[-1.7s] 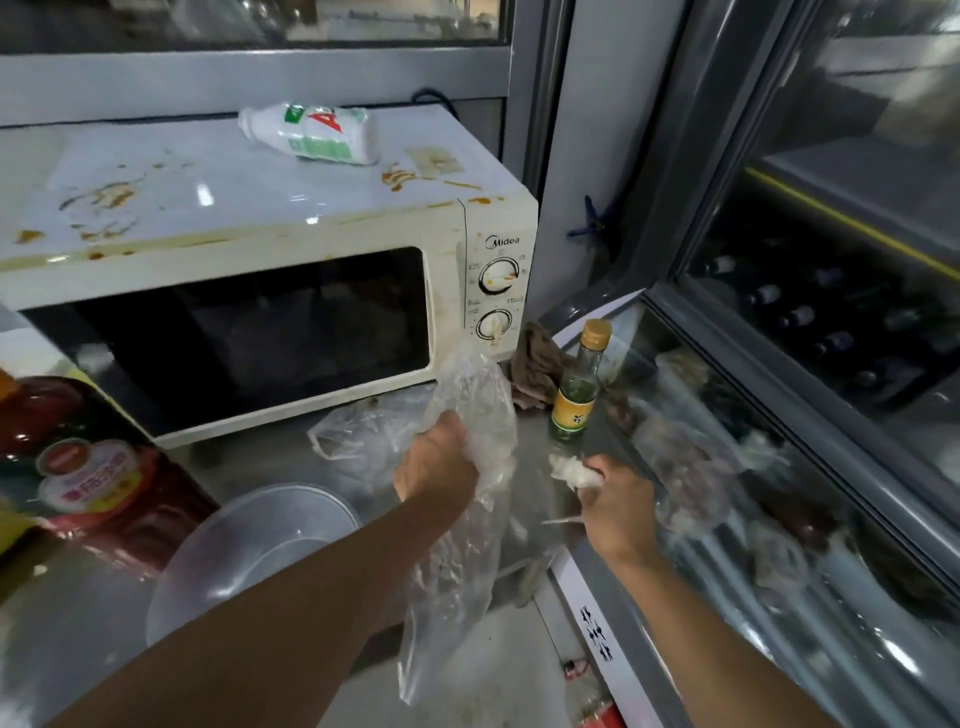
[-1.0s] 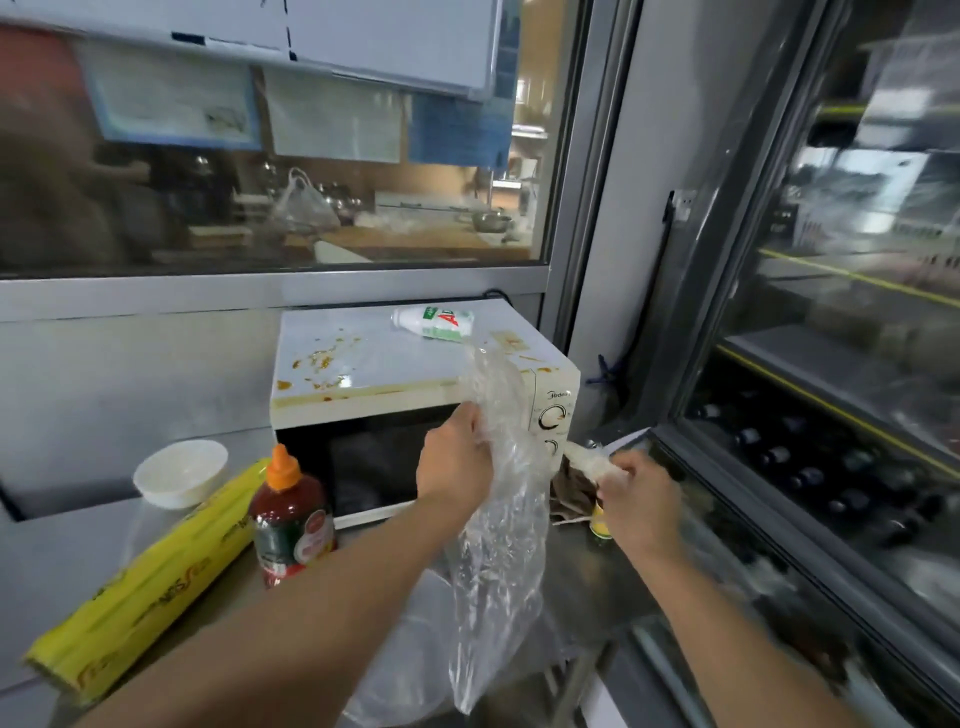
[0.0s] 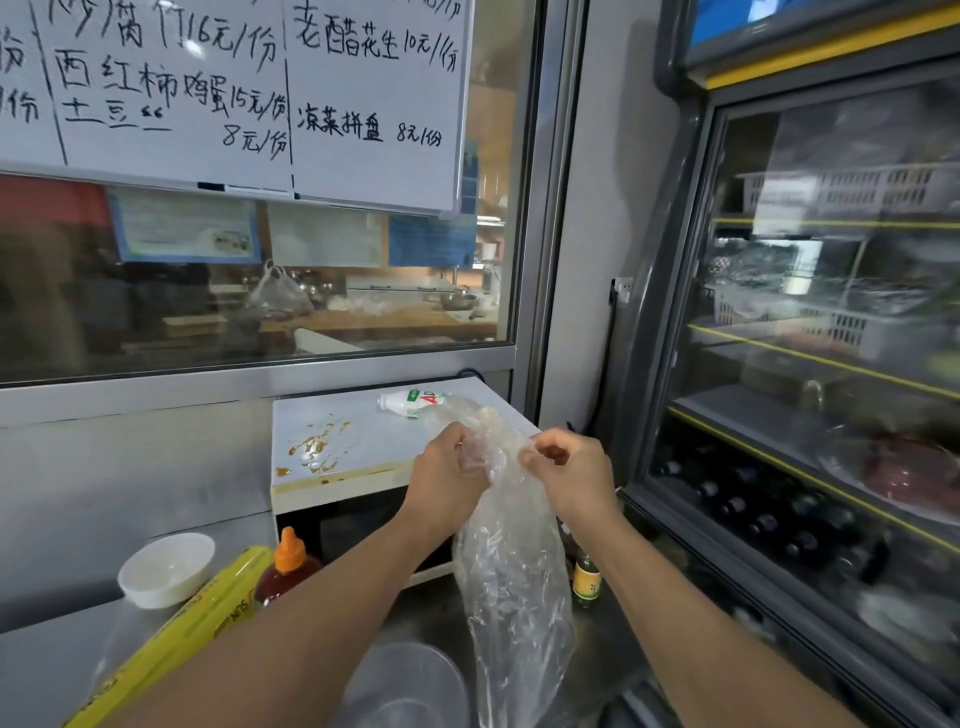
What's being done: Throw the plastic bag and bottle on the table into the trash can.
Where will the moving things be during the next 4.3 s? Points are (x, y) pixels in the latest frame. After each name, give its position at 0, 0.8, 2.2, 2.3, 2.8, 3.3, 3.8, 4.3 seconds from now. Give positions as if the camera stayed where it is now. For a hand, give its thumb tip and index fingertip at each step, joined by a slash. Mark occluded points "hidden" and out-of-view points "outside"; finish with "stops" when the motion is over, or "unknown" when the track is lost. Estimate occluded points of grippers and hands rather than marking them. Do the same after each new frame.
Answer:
clear plastic bag: (513, 563) (436, 477) (366, 352) (367, 351) (375, 333) (379, 335) (453, 391) (785, 600)
white AD drink bottle: (413, 402) hidden (416, 403) (416, 401) (430, 379) (476, 376) (578, 447) outside
left hand: (494, 467)/(485, 458) (440, 406)/(430, 389) (366, 328)/(362, 309) (366, 328)/(362, 309) (377, 316)/(374, 303) (378, 328)/(370, 315) (449, 402)/(440, 393) (772, 596)/(792, 607)
right hand: (519, 447)/(519, 452) (481, 433)/(491, 409) (428, 415)/(435, 387) (428, 414)/(435, 387) (439, 398)/(450, 374) (478, 408)/(499, 382) (590, 491)/(623, 440) outside

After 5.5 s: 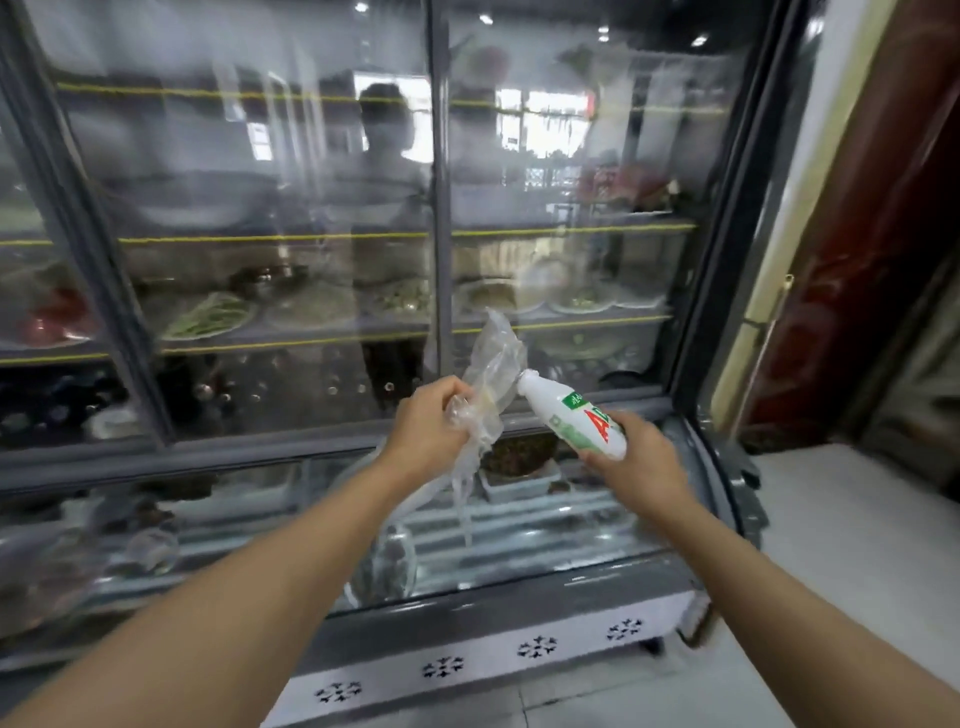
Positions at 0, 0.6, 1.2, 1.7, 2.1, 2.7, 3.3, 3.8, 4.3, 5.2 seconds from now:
clear plastic bag: (477, 413) (695, 422) (835, 425) (887, 434) (884, 395) (875, 371) (848, 369) (788, 378) (762, 397) (707, 464)
white AD drink bottle: (574, 416) (808, 448) (946, 438) outside (951, 410) (922, 373) (872, 365) (803, 371) (762, 389) (710, 448)
left hand: (478, 425)/(479, 414) (689, 428)/(695, 419) (832, 427)/(828, 424) (879, 433)/(892, 427) (884, 397)/(885, 394) (859, 371)/(868, 366) (832, 374)/(840, 360) (771, 381)/(776, 371) (744, 398)/(747, 389) (695, 464)/(692, 461)
right hand: (581, 451)/(598, 415) (808, 483)/(842, 457) (946, 472)/outside outside (950, 430)/outside (925, 388)/(937, 380) (880, 377)/(885, 369) (812, 378)/(812, 373) (771, 394)/(769, 390) (719, 452)/(715, 448)

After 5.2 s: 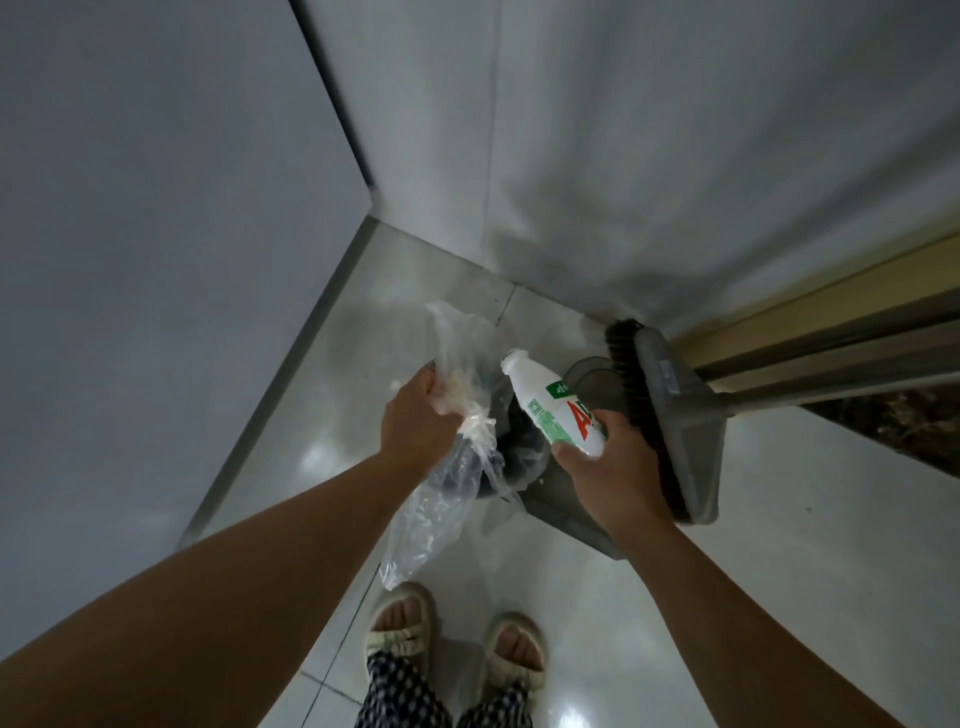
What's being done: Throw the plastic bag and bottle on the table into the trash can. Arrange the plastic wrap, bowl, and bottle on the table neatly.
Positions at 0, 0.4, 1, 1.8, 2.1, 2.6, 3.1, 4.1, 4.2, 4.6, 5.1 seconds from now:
clear plastic bag: (454, 443) (470, 422) (435, 413) (435, 413) (435, 413) hidden hidden hidden hidden hidden hidden
white AD drink bottle: (554, 404) (533, 407) (492, 417) (468, 426) (475, 435) (475, 435) (475, 435) (475, 435) (475, 435) hidden hidden
left hand: (453, 406)/(445, 394) (452, 414)/(457, 414) (425, 434)/(421, 402) (407, 445)/(403, 411) (408, 428)/(397, 385) (341, 369)/(292, 229) unknown
right hand: (552, 439)/(588, 411) (529, 437)/(559, 414) (483, 444)/(514, 416) (468, 452)/(496, 422) (475, 450)/(506, 398) (514, 464)/(621, 288) unknown

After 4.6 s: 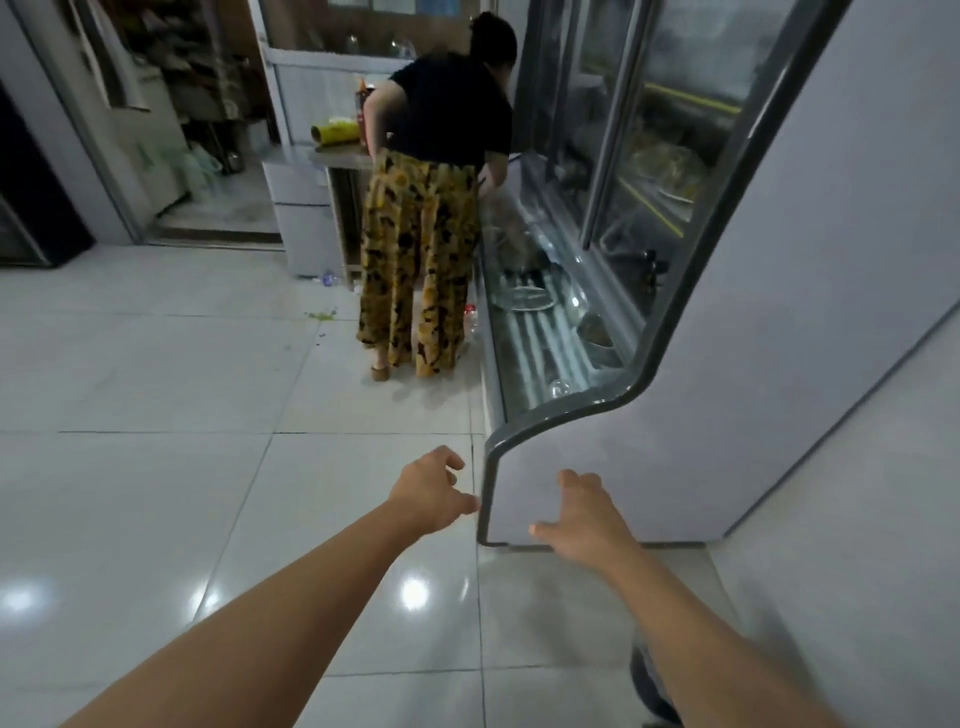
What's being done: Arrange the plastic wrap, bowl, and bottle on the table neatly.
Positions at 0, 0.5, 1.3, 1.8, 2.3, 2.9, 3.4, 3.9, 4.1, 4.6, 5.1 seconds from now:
left hand: (481, 498)/(461, 463) (190, 458)/(180, 430) (228, 320)/(217, 307) (304, 261)/(294, 251) (320, 207)/(313, 200) (349, 164)/(342, 158) (379, 136)/(371, 132) (364, 119)/(356, 114) (352, 110)/(346, 107) (329, 108)/(323, 105) (319, 109)/(312, 108)
right hand: (529, 522)/(555, 482) (257, 464)/(302, 410) (264, 321)/(298, 293) (329, 264)/(356, 247) (341, 211)/(365, 196) (370, 168)/(389, 158) (397, 140)/(412, 127) (383, 123)/(397, 111) (371, 115)/(387, 105) (348, 109)/(360, 101) (332, 107)/(341, 102)

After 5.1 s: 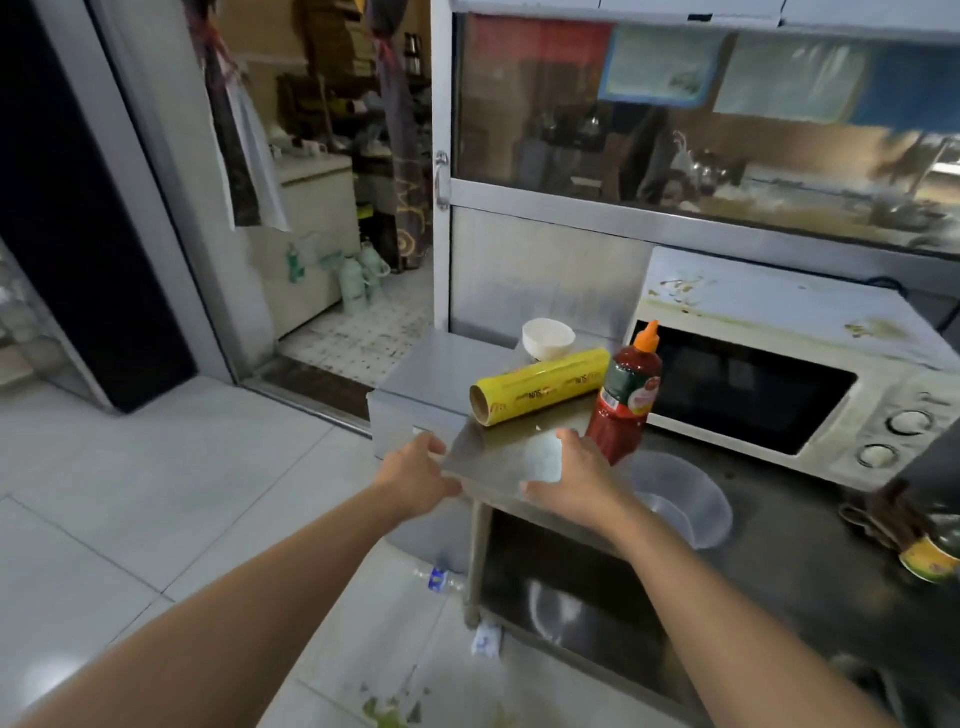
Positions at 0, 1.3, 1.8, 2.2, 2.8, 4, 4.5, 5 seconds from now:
yellow plastic wrap roll: (542, 384) (542, 384) (540, 384) (539, 378) (544, 332) stops
left hand: (465, 481)/(445, 452) (465, 400)/(465, 372) (476, 393)/(490, 379) (473, 378)/(490, 374) (495, 315)/(506, 313) (537, 262)/(535, 266) (550, 249)/(541, 273) (526, 256)/(524, 278)
right hand: (514, 483)/(554, 428) (513, 408)/(546, 361) (527, 417)/(542, 361) (517, 410)/(533, 356) (524, 350)/(545, 306) (535, 319)/(563, 293) (542, 310)/(575, 280) (538, 285)/(579, 245)

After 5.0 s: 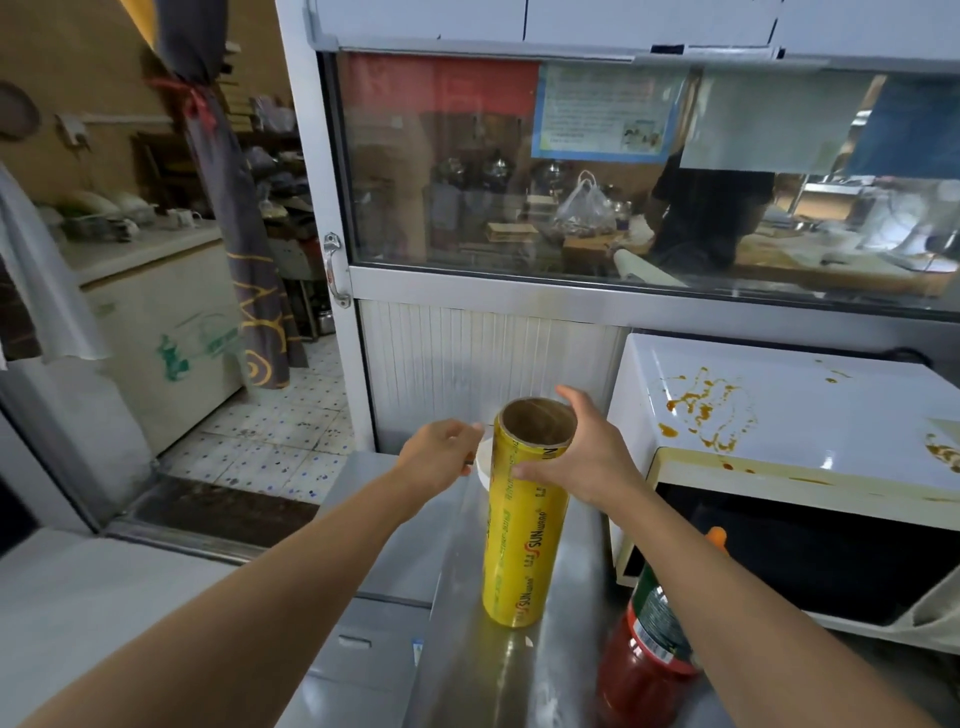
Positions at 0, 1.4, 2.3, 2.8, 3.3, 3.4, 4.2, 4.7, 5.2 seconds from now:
yellow plastic wrap roll: (525, 519) (568, 411) (583, 387) stops
left hand: (478, 416)/(478, 444) (496, 346)/(502, 348) (569, 367)/(567, 346) (595, 377)/(582, 348) (591, 371)/(582, 337) (590, 371)/(581, 338) (570, 370)/(555, 328) (529, 375)/(524, 341) (490, 419)/(498, 389)
right hand: (507, 469)/(555, 382) (556, 353)/(611, 329) (575, 332)/(623, 314) (583, 331)/(625, 315) (580, 325)/(616, 312) (579, 326)/(614, 313) (595, 315)/(649, 293) (565, 348)/(626, 338) (506, 407)/(572, 410)

